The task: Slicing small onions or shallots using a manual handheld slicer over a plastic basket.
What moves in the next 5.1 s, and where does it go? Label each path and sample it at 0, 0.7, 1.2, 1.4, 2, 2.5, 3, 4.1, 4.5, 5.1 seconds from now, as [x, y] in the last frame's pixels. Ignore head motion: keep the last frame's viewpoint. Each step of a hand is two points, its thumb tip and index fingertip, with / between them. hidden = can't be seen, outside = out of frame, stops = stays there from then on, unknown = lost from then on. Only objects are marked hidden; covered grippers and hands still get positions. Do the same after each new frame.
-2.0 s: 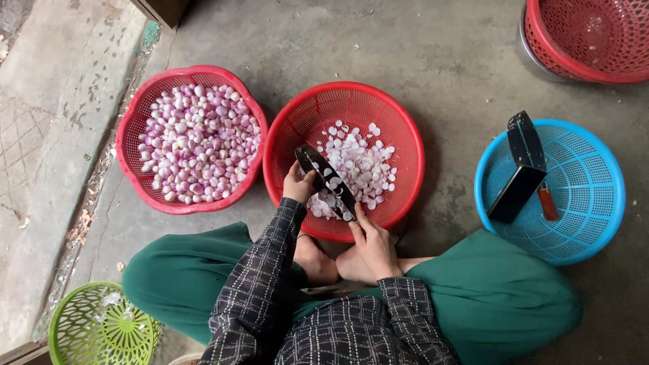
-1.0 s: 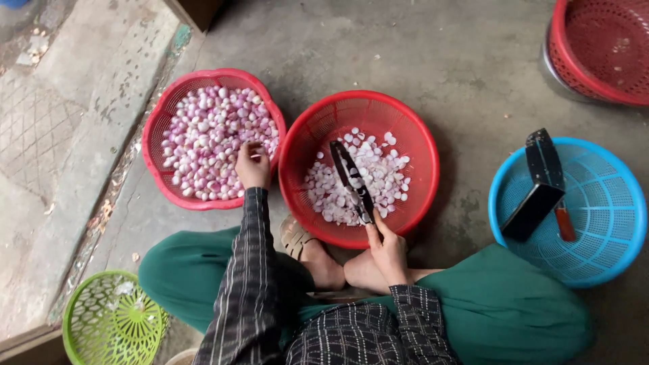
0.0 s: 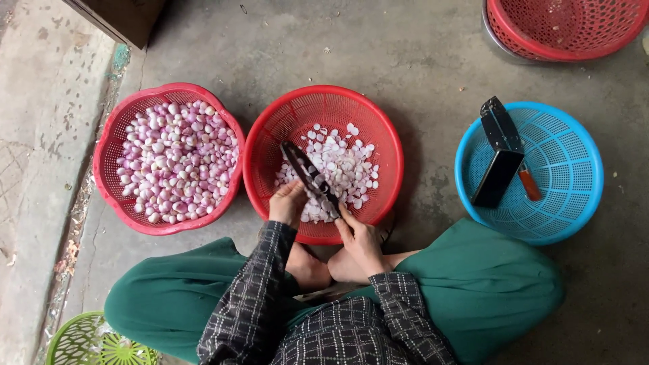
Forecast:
left hand: [303, 182]/[302, 179] [300, 174]/[293, 171] [297, 171]/[289, 166] [295, 174]/[287, 171] [300, 177]/[288, 169] [217, 169]/[217, 170] [286, 175]/[286, 174] [290, 172]/[295, 176] [296, 171]/[292, 171] [288, 166]/[285, 165]

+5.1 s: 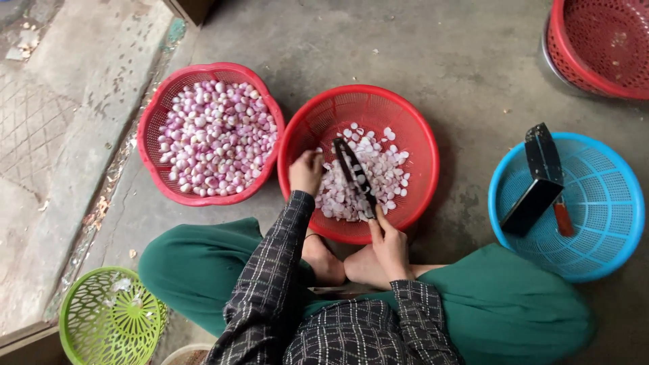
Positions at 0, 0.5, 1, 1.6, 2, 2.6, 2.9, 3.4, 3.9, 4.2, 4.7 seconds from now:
black handheld slicer knife: [356, 175] [354, 178] [352, 177] [344, 169] [339, 175] [342, 174] [343, 174] [341, 177] [342, 180] [348, 180] [348, 175]
small peeled shallot: hidden hidden [259, 135] [334, 179] [324, 174] [325, 168] [323, 169] hidden hidden hidden hidden
left hand: [321, 157]/[318, 155] [255, 151]/[251, 150] [264, 136]/[255, 132] [332, 177]/[331, 174] [325, 167]/[326, 166] [328, 161]/[328, 165] [328, 164]/[323, 162] [326, 164]/[317, 159] [329, 155]/[310, 140] [234, 134]/[232, 137] [280, 130]/[277, 125]
right hand: [372, 223]/[377, 208] [371, 222]/[376, 207] [370, 225]/[374, 208] [363, 218]/[366, 201] [360, 221]/[362, 206] [364, 220]/[367, 203] stops

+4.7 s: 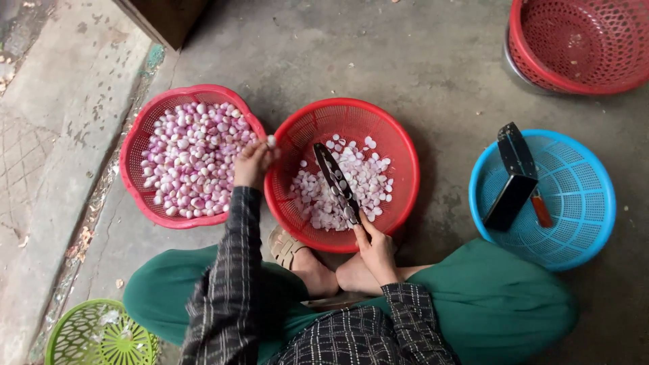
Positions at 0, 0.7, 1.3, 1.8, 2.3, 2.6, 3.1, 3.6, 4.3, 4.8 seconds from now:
black handheld slicer knife: [338, 184] [335, 183] [326, 190] [338, 183] [329, 186] [331, 186] [328, 190] stops
small peeled shallot: [272, 141] [318, 179] [307, 185] [328, 190] [312, 184] [312, 182] hidden hidden hidden hidden
left hand: [267, 145]/[264, 140] [312, 179]/[311, 173] [307, 180]/[307, 177] [325, 189]/[324, 185] [311, 180]/[312, 180] [317, 177]/[315, 174] [314, 175]/[310, 171] [315, 177]/[306, 171] [306, 171]/[302, 169] [310, 172]/[290, 165]
right hand: [358, 227]/[361, 213] [357, 228]/[359, 213] [353, 232]/[354, 215] [359, 227]/[359, 212] [353, 231]/[354, 215] [355, 229]/[357, 212] [352, 233]/[354, 215] stops

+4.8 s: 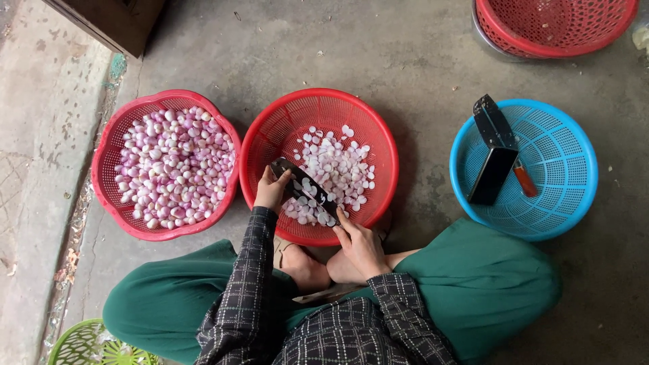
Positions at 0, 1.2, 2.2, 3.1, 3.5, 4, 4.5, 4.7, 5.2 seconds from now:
black handheld slicer knife: [306, 189] [343, 167] [302, 179] [303, 180] [308, 179] [293, 184] [286, 180] [287, 177] [285, 183]
small peeled shallot: hidden hidden hidden hidden hidden [210, 173] [273, 185] [280, 183] [269, 184]
left hand: [289, 170]/[269, 165] [323, 158]/[317, 156] [291, 181]/[289, 180] [290, 168]/[280, 166] [223, 170]/[225, 169] [213, 176]/[206, 167] [273, 181]/[272, 178] [277, 182]/[276, 179] [269, 178]/[268, 175]
right hand: [336, 230]/[336, 210] [357, 215]/[362, 202] [332, 221]/[332, 203] [333, 217]/[333, 199] [332, 213]/[331, 201] [319, 219]/[318, 209] [320, 218]/[318, 200] stops

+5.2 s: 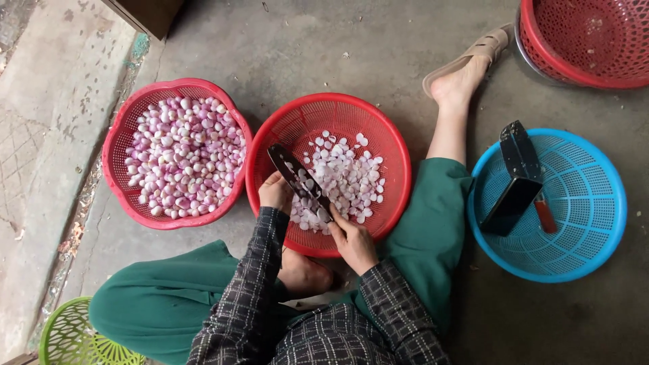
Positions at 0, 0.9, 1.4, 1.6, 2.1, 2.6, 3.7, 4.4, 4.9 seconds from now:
black handheld slicer knife: [301, 182] [305, 181] [309, 183] [315, 179] [315, 178] [306, 177] [311, 177] [328, 170] [321, 173]
small peeled shallot: hidden hidden hidden hidden [185, 153] [291, 177] [292, 173] hidden hidden
left hand: [285, 174]/[285, 171] [292, 170]/[281, 168] [299, 168]/[285, 165] [264, 152]/[261, 157] [193, 161]/[187, 160] [289, 173]/[288, 171] [297, 168]/[291, 163] [268, 150]/[273, 157] [184, 164]/[181, 154]
right hand: [332, 226]/[331, 207] [333, 222]/[334, 203] [336, 224]/[337, 205] [341, 222]/[343, 204] [340, 220]/[343, 203] [337, 220]/[336, 202] [338, 219]/[340, 199] [349, 217]/[353, 199] [344, 215]/[347, 200]

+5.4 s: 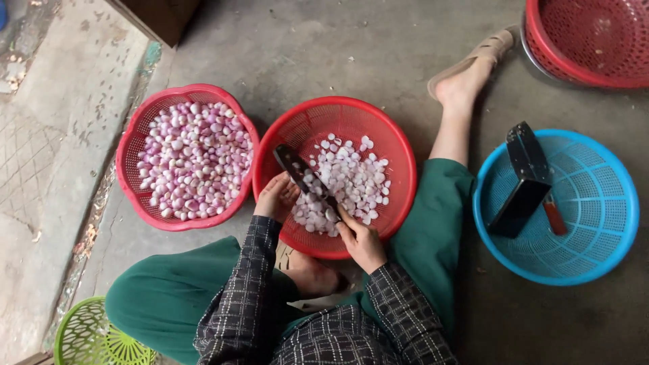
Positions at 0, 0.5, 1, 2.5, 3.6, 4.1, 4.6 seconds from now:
left hand: [286, 176]/[288, 172] [283, 174]/[282, 172] [298, 180]/[298, 179] [292, 172]/[282, 162] [294, 169]/[283, 160] [299, 164]/[286, 156] [201, 153]/[197, 152]

